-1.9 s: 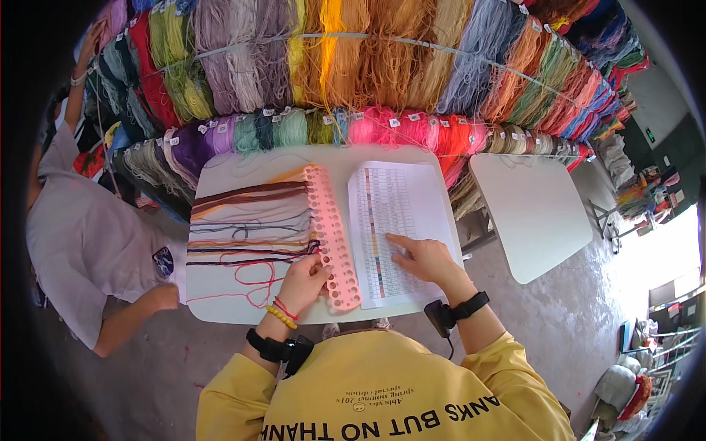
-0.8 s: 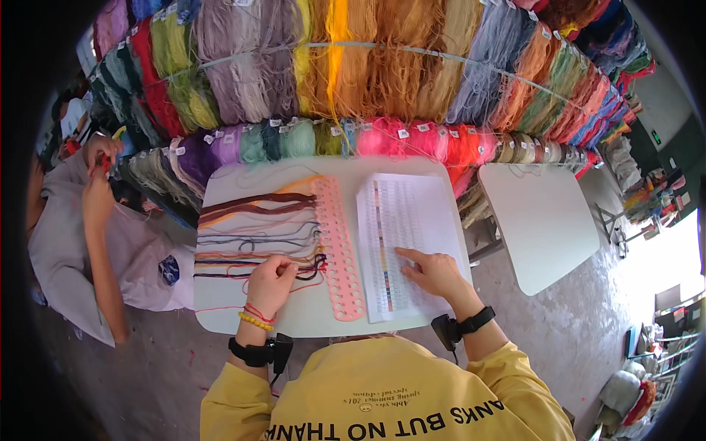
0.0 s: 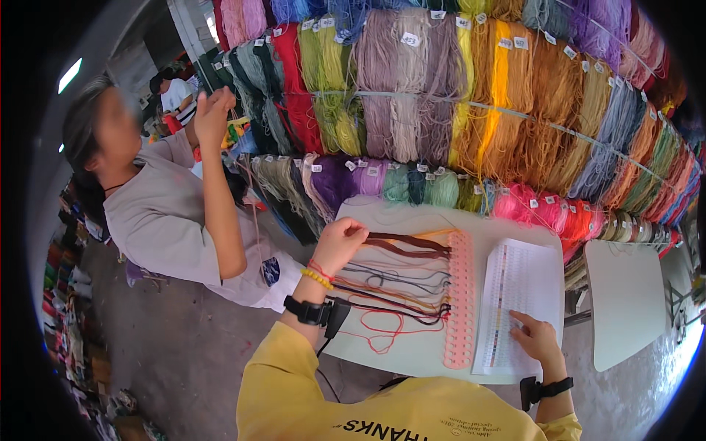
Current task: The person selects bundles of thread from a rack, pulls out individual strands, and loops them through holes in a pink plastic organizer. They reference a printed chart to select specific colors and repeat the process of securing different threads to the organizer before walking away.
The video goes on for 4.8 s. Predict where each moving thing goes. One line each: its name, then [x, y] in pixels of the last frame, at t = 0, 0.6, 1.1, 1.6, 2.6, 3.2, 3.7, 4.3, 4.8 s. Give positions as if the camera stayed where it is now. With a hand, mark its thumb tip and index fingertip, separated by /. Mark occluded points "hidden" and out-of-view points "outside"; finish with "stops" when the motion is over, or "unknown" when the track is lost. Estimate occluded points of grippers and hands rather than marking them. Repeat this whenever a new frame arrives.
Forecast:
light purple thread strand: hidden hidden hidden [357, 184] [359, 231] [458, 342] [568, 310] [462, 324] [453, 316]
left hand: [364, 232]/[363, 232] [352, 177]/[350, 176] [352, 174]/[350, 172] [356, 181]/[355, 182] [346, 240]/[354, 241] [441, 356]/[449, 352] [462, 305]/[463, 303] [440, 333]/[441, 330] [446, 326]/[447, 324]
right hand: [515, 333]/[515, 316] [515, 336]/[517, 319] [515, 336]/[517, 319] [515, 337]/[517, 320] [514, 336]/[515, 318] [475, 344]/[467, 334] [681, 298]/[676, 304] [475, 322]/[472, 318] [462, 320]/[464, 316]

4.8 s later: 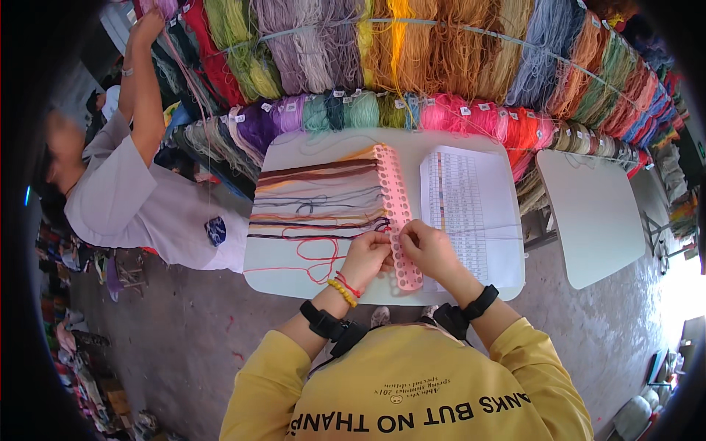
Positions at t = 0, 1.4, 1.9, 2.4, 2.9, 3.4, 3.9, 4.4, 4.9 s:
printed color chart sheets: [470, 217] [470, 217] [470, 217] [470, 217] [476, 215] [461, 219] [463, 220] [478, 219] [486, 213]
light purple thread strand: [395, 235] [290, 249] [413, 244] [345, 251] [335, 248] [331, 248] [331, 248] [325, 249] [326, 249]
left hand: [389, 247]/[392, 245] [184, 246]/[187, 244] [388, 255]/[391, 254] [406, 253]/[407, 256] [423, 255]/[419, 253] [420, 258]/[415, 254] [423, 256]/[416, 248] [412, 257]/[406, 243] [404, 261]/[402, 246]
right hand: [404, 237]/[407, 234] [393, 254]/[392, 229] [446, 230]/[443, 222] [451, 255]/[444, 247] [464, 261]/[456, 253] [501, 216]/[516, 193] [507, 217]/[512, 209] [520, 213]/[519, 210] [528, 210]/[526, 206]

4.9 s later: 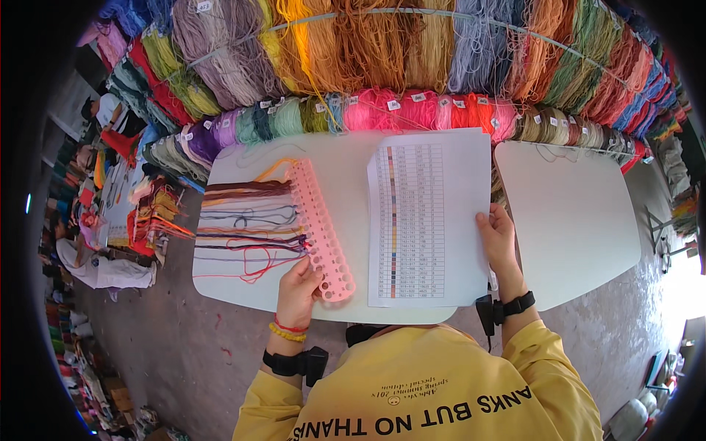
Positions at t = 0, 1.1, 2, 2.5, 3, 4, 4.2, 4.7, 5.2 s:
pink plastic thread organizer: [319, 228] [173, 256] [127, 365] [104, 296] [126, 188] [525, 352] [589, 368] [638, 306] [642, 217]
printed color chart sheets: [429, 218] [390, 207] [155, 252] [132, 204] [175, 163] outside outside [609, 410] [652, 265]
left hand: [320, 272]/[322, 256] [190, 303]/[189, 284] [146, 383]/[143, 375] [117, 316]/[116, 309] [124, 226]/[127, 217] [457, 380]/[480, 371] [559, 383]/[571, 376] [627, 320]/[631, 313] [638, 235]/[639, 229]
right hand: [479, 214]/[478, 209] [451, 216]/[451, 207] [150, 241]/[153, 236] [131, 185]/[135, 183] [167, 167]/[174, 164] outside outside [608, 425]/[608, 424] [661, 282]/[662, 281]

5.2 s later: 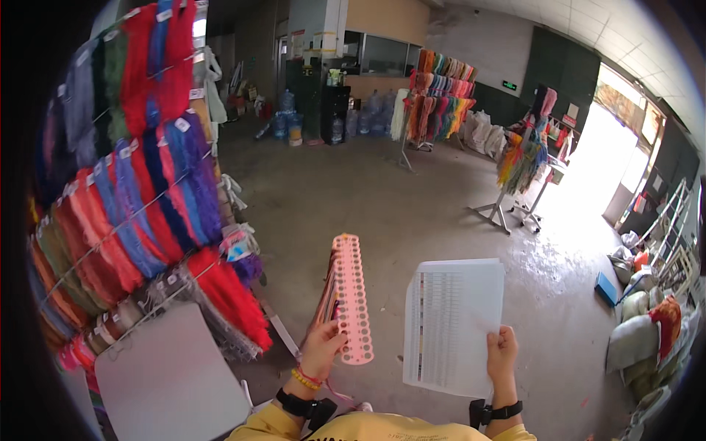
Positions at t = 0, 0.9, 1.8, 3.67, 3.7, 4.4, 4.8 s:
pink plastic thread organizer: [352, 299] [276, 199] [223, 192] [175, 217] [175, 220] [176, 234] [175, 230]
printed color chart sheets: [453, 326] [333, 176] [224, 183] [156, 221] [156, 223] [147, 240] [147, 236]
left hand: [345, 338]/[348, 325] [290, 216]/[284, 212] [252, 187]/[244, 190] [186, 205]/[182, 217] [186, 206]/[183, 218] [191, 215]/[188, 224] [190, 212]/[188, 220]
right hand: [490, 335]/[493, 333] [354, 170]/[355, 169] [226, 163]/[223, 164] [52, 161]/[50, 167] [48, 160]/[45, 167] unknown

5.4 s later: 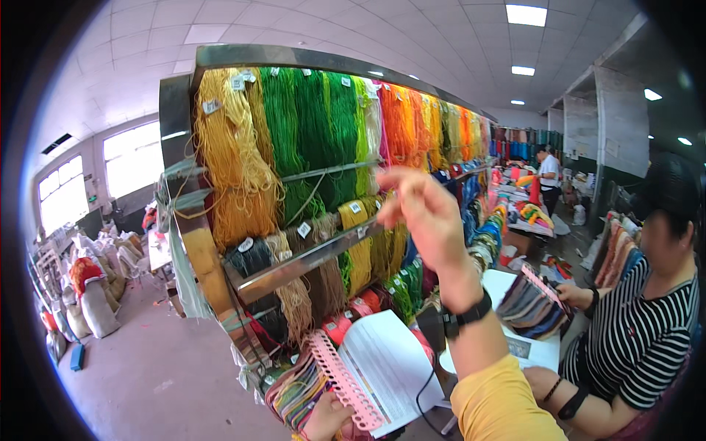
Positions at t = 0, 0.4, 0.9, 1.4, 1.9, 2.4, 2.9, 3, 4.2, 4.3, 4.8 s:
pink plastic thread organizer: [343, 381] [350, 376] [342, 379] [340, 380] [337, 386] [342, 385] [347, 388] [348, 387] [337, 388] [320, 390] outside
printed color chart sheets: [392, 368] [395, 372] [388, 370] [388, 370] [388, 370] [388, 370] [388, 370] [388, 370] [394, 380] [390, 389] outside
magenta thread strand: [383, 163] [368, 305] [358, 396] [340, 393] [333, 403] [356, 393] [337, 411] [329, 410] hidden hidden hidden
left hand: [353, 409]/[348, 400] [358, 403]/[359, 395] [356, 404]/[354, 394] [344, 400]/[346, 394] [317, 404]/[326, 403] [349, 408]/[352, 414] [325, 418]/[329, 420] [294, 419]/[301, 420] outside/[357, 439] outside outside
right hand: [404, 195]/[397, 198] outside [371, 387]/[368, 383] [345, 390]/[348, 389] [349, 397]/[347, 395] [368, 384]/[367, 385] [363, 399]/[368, 408] [363, 399]/[368, 408] [436, 366]/[433, 368] [438, 377]/[434, 375] outside

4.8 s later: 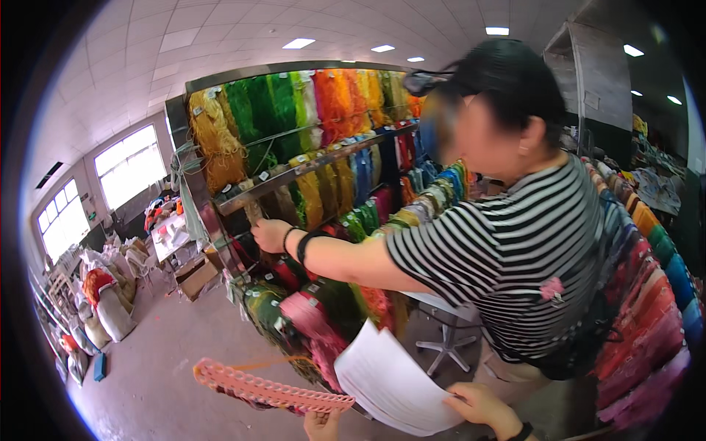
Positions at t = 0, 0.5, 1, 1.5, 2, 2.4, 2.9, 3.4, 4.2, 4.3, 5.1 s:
pink plastic thread organizer: [270, 390] [357, 415] [372, 423] hidden hidden hidden hidden [489, 235] [444, 173] [441, 177] [438, 176]
printed color chart sheets: [395, 381] [573, 428] [588, 386] [594, 315] [568, 266] [549, 237] [544, 212] [505, 180] [445, 178] stops
left hand: [334, 412]/[327, 401] [409, 409]/[410, 407] [434, 407]/[434, 404] [498, 406]/[496, 404] [511, 371]/[509, 370] [518, 345]/[517, 345] [523, 307]/[522, 307] [508, 244]/[506, 245] [463, 183]/[457, 182] [458, 185]/[452, 185] [452, 182]/[451, 185]
right hand: [447, 403]/[449, 397] [582, 429]/[581, 427] [600, 386]/[599, 386] [600, 308]/[596, 310] [571, 261]/[568, 259] [555, 232]/[552, 231] [546, 211]/[544, 210] [512, 178]/[509, 177] [454, 173]/[452, 174] [455, 173]/[452, 173] [457, 170]/[454, 168]

